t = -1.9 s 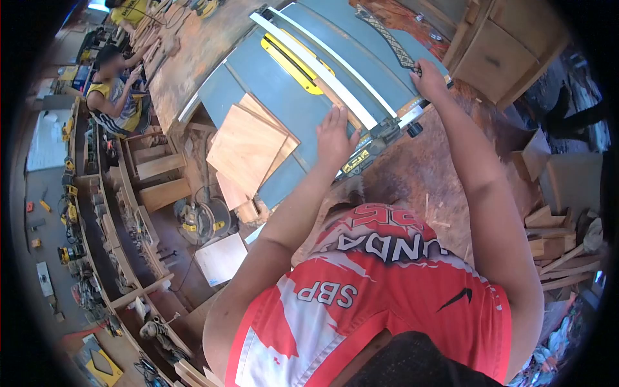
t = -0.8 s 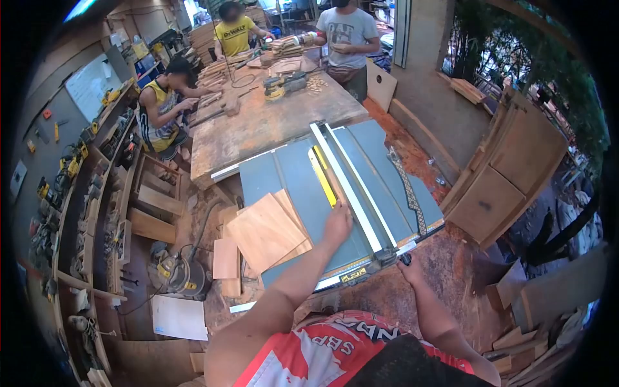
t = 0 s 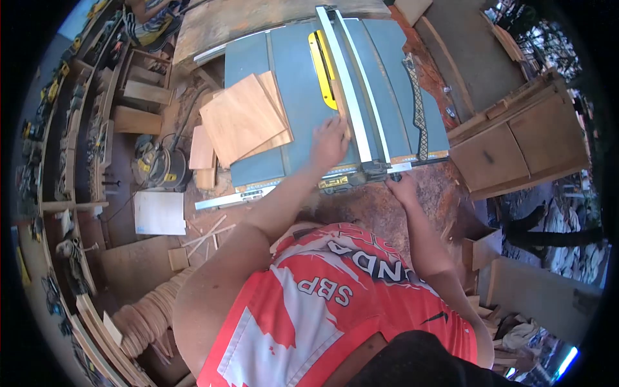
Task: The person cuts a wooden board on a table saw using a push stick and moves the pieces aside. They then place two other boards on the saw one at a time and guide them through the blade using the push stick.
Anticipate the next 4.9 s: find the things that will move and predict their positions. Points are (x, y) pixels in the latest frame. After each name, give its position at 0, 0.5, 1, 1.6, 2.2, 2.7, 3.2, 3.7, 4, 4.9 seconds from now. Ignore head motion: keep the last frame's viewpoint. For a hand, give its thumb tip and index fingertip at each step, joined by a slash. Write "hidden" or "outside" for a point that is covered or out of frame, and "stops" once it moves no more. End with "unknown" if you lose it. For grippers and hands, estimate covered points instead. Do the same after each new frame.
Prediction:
narrow wooden strip: (342, 106) (340, 103) (339, 100) (336, 92) (335, 82) (335, 80) (336, 80) (334, 77) (335, 75) hidden
left hand: (347, 137)/(344, 115) (344, 130)/(342, 109) (343, 129)/(342, 110) (341, 120)/(341, 102) (340, 108)/(341, 96) (341, 106)/(340, 93) stops
right hand: (386, 175)/(393, 169) (420, 155)/(416, 152) (429, 137)/(425, 134) (388, 177)/(392, 172) (386, 178)/(390, 175) (385, 176)/(393, 170) stops

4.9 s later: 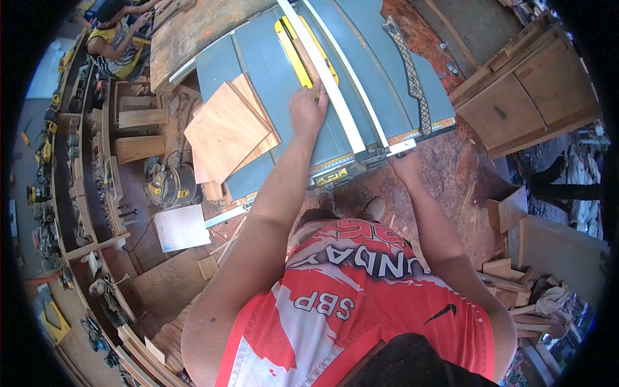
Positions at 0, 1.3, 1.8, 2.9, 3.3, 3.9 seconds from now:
right hand: (388, 153)/(397, 145) (390, 161)/(399, 148) (389, 159)/(397, 150) (411, 148)/(404, 142) (390, 156)/(393, 157) (390, 149)/(394, 148)

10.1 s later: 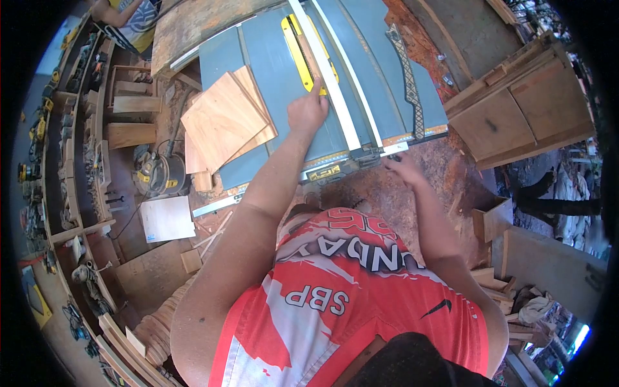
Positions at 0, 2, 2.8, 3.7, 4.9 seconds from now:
right hand: (386, 158)/(388, 153) (402, 212)/(403, 214) (422, 137)/(419, 130) (382, 155)/(381, 156) (381, 157)/(384, 153)

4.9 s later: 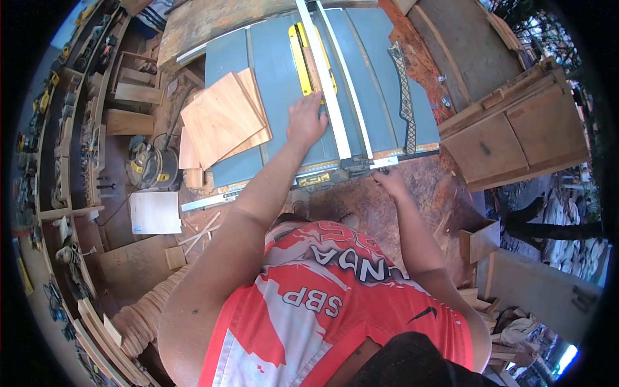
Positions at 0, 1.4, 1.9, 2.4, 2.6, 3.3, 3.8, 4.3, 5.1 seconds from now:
narrow wooden strip: (312, 74) (313, 72) (314, 70) (313, 73) (311, 70) (318, 89) (316, 89) (316, 89) (305, 82)
black lattice push stick: (405, 97) (405, 97) (405, 97) (405, 97) (405, 97) (405, 97) (405, 97) (411, 92) (328, 152)
left hand: (322, 112)/(318, 91) (317, 109)/(317, 90) (319, 110)/(317, 90) (318, 113)/(319, 94) (316, 103)/(316, 86) (316, 115)/(320, 95) (317, 167)/(322, 150) (254, 183)/(257, 169) (319, 117)/(319, 94)
right hand: (372, 169)/(375, 166) (387, 170)/(383, 166) (419, 130)/(414, 129) (376, 208)/(377, 215) (378, 238)/(380, 242) (382, 217)/(384, 218) (414, 119)/(421, 115) (399, 148)/(406, 138) (338, 195)/(338, 160)

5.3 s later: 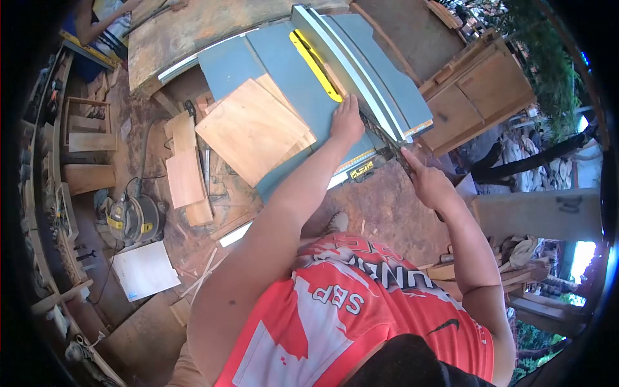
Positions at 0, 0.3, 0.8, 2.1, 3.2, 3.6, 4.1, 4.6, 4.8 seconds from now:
narrow wooden strip: (339, 85) (343, 85) (320, 56) outside hidden hidden hidden hidden hidden
black lattice push stick: (393, 145) (391, 142) (366, 97) outside (415, 138) (435, 183) (428, 201) (386, 183) (400, 195)
square wooden board: (251, 131) (251, 131) (251, 131) (251, 131) (366, 202) (376, 186) (366, 185) (341, 160) (354, 158)
square wooden board: (288, 109) (288, 109) (288, 109) (288, 109) (288, 109) (259, 125) (230, 125) (384, 60) (397, 67)
left hand: (355, 116)/(351, 94) (353, 119)/(352, 94) (328, 182)/(334, 164) (231, 225)/(230, 217) (392, 173)/(391, 158) (273, 141)/(250, 124) (219, 136)/(217, 137) (382, 62)/(378, 64) (400, 67)/(390, 68)
right hand: (416, 173)/(407, 146) (413, 170)/(404, 144) (388, 118)/(377, 94) (275, 0)/(276, 1) (398, 209)/(400, 188) (405, 208)/(406, 195) (388, 213)/(394, 206) (376, 187)/(370, 185) (389, 201)/(385, 201)

